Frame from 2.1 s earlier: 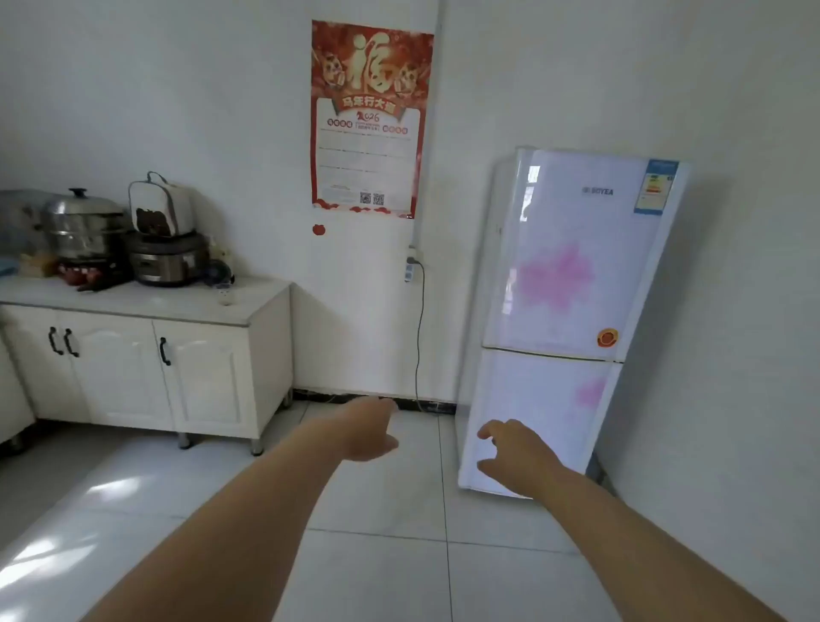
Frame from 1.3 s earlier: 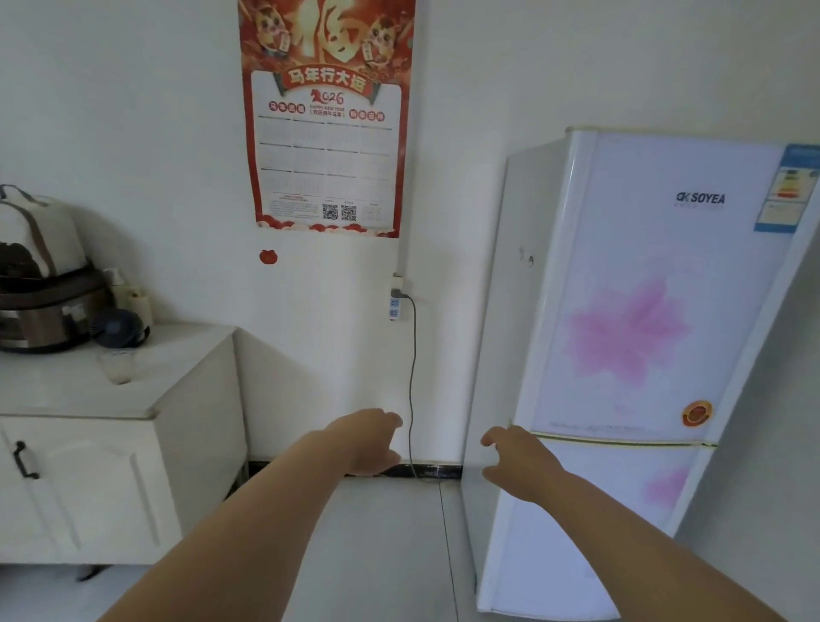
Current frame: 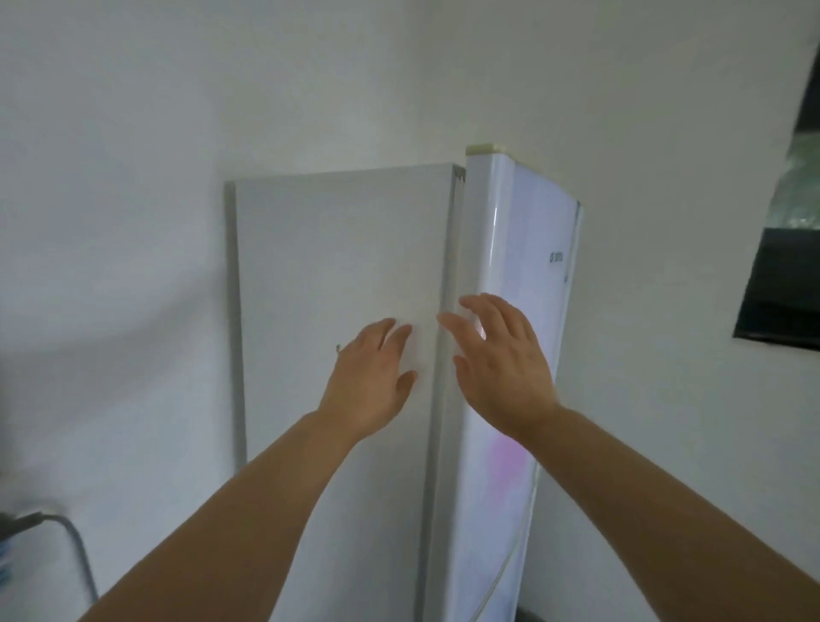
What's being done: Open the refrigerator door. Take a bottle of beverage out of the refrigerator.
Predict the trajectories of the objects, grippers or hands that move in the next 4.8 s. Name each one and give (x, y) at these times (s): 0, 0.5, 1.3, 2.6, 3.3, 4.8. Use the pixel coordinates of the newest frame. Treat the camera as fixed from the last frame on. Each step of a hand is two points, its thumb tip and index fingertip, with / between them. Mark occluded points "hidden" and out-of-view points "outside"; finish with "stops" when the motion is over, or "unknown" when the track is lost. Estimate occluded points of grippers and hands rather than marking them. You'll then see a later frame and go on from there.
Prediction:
white upper refrigerator door: (510, 410) (515, 410) (528, 431) (678, 415) (697, 403) (697, 403)
red-labeled tea bottle: hidden hidden hidden (575, 530) (575, 530) (618, 521)
left hand: (415, 364)/(406, 315) (432, 307)/(429, 268) (434, 309)/(429, 266) (540, 416)/(555, 387) (640, 424)/(657, 386) (596, 510)/(600, 480)
right hand: (468, 361)/(450, 321) (451, 305)/(458, 261) (457, 305)/(462, 253) (581, 453)/(594, 407) (725, 470)/(717, 420) (597, 470)/(622, 462)

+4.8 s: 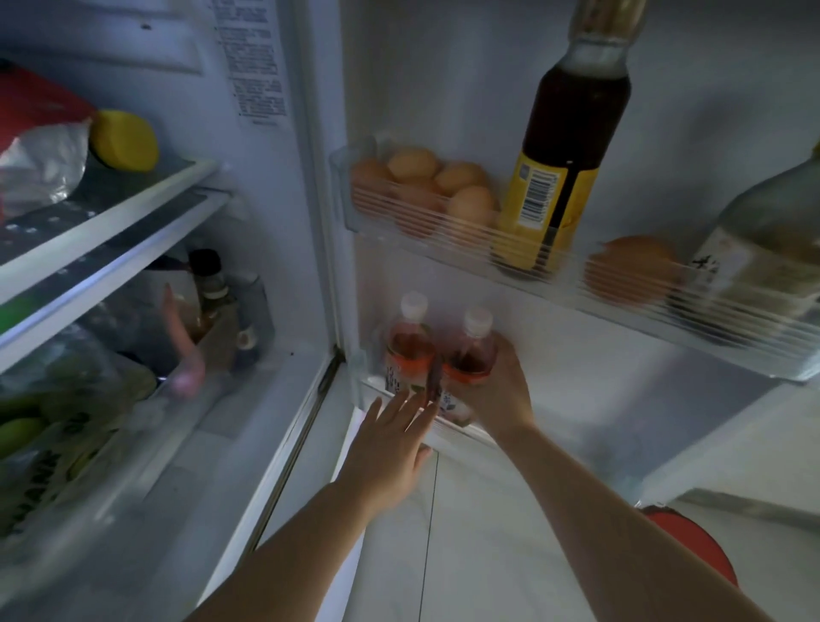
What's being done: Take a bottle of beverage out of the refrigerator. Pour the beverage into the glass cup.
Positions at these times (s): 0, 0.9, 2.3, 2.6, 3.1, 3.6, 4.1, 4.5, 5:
red-labeled tea bottle: (466, 372) (492, 366) outside hidden hidden hidden hidden hidden hidden
white bottle cap: (478, 321) (506, 320) hidden hidden hidden hidden hidden hidden hidden
left hand: (432, 433)/(438, 382) (424, 435)/(426, 394) unknown
right hand: (433, 372)/(470, 344) (466, 398)/(508, 338) unknown

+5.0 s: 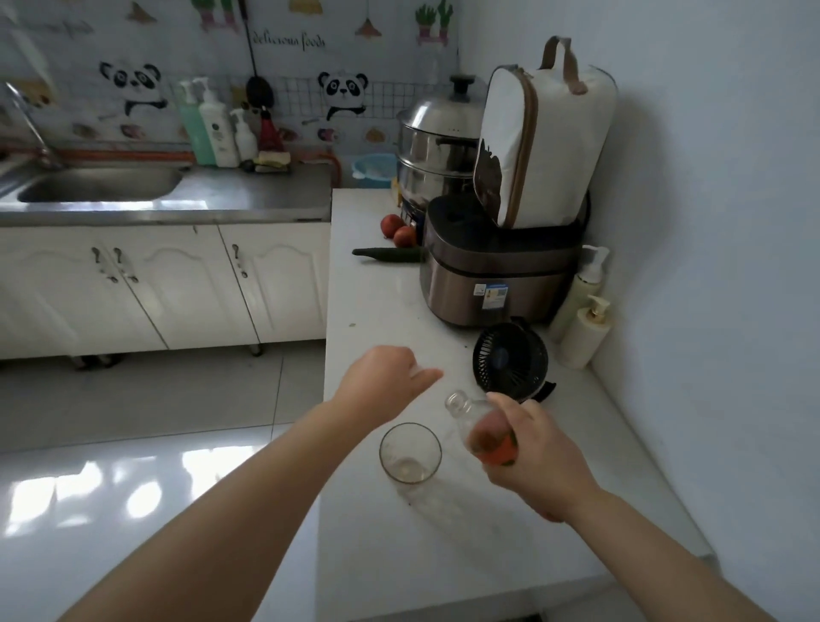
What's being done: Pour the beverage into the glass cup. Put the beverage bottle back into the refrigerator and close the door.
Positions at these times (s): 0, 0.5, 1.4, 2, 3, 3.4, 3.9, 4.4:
red-labeled tea bottle: (506, 450) (522, 457) (524, 449) (524, 445) (500, 444) (491, 413) (498, 391) (498, 383)
white bottle cap: (418, 372) (390, 404) (387, 405) (385, 407) (411, 383) (458, 332) (474, 313) (476, 298)
left hand: (441, 364)/(402, 382) (406, 397)/(373, 412) (402, 398)/(372, 416) (402, 400)/(378, 415) (432, 377)/(411, 397) (478, 326)/(465, 320) (482, 307)/(490, 298) (481, 300)/(501, 282)
right hand: (482, 456)/(488, 387) (500, 469)/(482, 404) (504, 467)/(474, 411) (504, 458)/(470, 411) (471, 452)/(470, 382) (459, 412)/(480, 343) (465, 390)/(487, 320) (463, 383)/(483, 313)

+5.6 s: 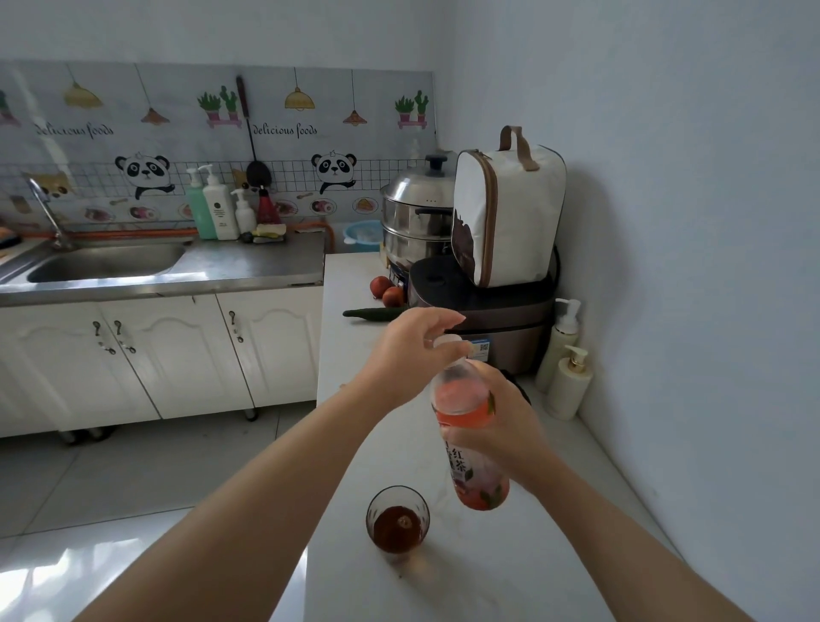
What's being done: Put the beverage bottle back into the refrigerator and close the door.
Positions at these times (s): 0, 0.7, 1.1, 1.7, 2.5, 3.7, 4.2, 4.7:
red-labeled tea bottle: (470, 432) (472, 434) (473, 435) (472, 439) (507, 449) hidden hidden hidden
white bottle cap: (447, 344) (449, 347) (449, 347) (451, 351) (500, 363) hidden hidden hidden
left hand: (467, 337)/(463, 309) (460, 344)/(465, 324) (464, 340)/(458, 323) (454, 344)/(461, 328) (481, 364)/(474, 332) unknown
right hand: (437, 427)/(456, 363) (438, 433)/(457, 366) (440, 431)/(456, 365) (438, 439)/(457, 367) (481, 442)/(497, 379) unknown

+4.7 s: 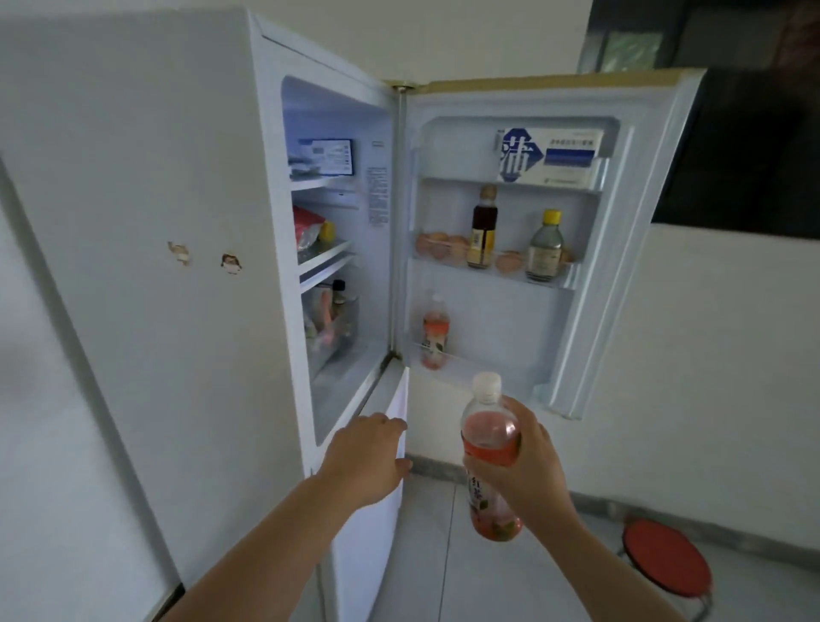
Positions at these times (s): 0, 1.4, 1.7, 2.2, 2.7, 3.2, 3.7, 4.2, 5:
white upper refrigerator door: (519, 250) (519, 250) (519, 250) (519, 250) (519, 250) (519, 250) (519, 250) (494, 257) (371, 248)
red-labeled tea bottle: (492, 466) (469, 324) (465, 331) (462, 330) (455, 336) (455, 336) (455, 336) (455, 336) hidden
white bottle cap: (487, 385) (472, 300) (470, 308) (468, 307) (457, 292) (457, 292) (457, 292) hidden hidden
left hand: (413, 451)/(407, 415) (456, 269)/(457, 243) (457, 265)/(458, 239) (458, 266)/(458, 240) (457, 275)/(457, 245) (461, 263)/(456, 231) (440, 263)/(438, 224) (379, 253)/(372, 200) (287, 206)/(251, 174)
right hand: (459, 456)/(495, 397) (459, 323)/(473, 302) (452, 329)/(470, 311) (448, 331)/(469, 314) (481, 271)/(484, 251) (483, 285)/(491, 255) (447, 284)/(448, 249) (498, 227)/(499, 184) (366, 194)/(365, 141)

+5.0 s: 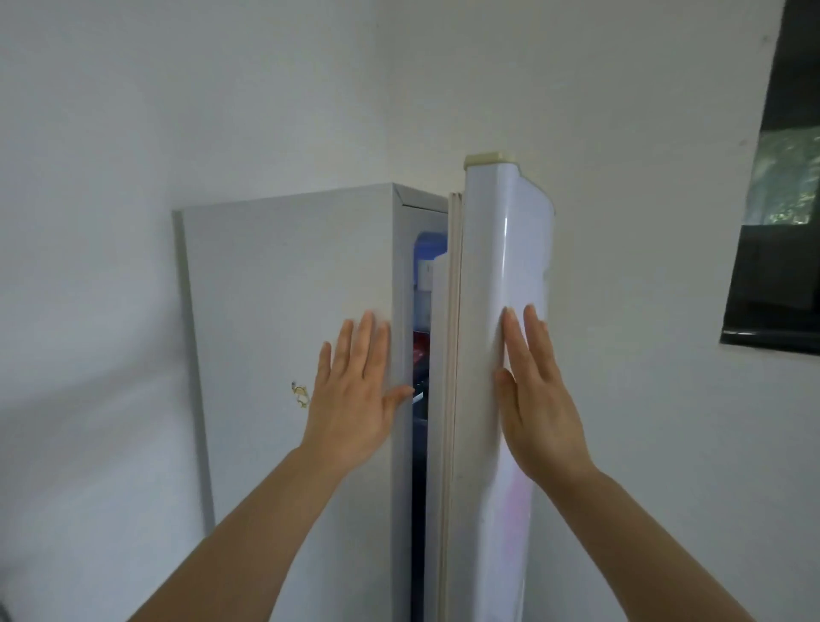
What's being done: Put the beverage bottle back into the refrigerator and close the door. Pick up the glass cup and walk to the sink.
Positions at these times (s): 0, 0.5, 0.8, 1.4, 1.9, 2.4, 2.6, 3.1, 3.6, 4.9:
white upper refrigerator door: (500, 417) (466, 407) (465, 402) (493, 416) (493, 416) hidden hidden hidden hidden hidden
left hand: (406, 368)/(373, 327) (386, 384)/(371, 331) (387, 387)/(373, 333) (333, 460)/(324, 397) outside unknown
right hand: (501, 368)/(505, 311) (432, 356)/(437, 306) (433, 355)/(447, 304) (419, 448)/(418, 388) outside unknown

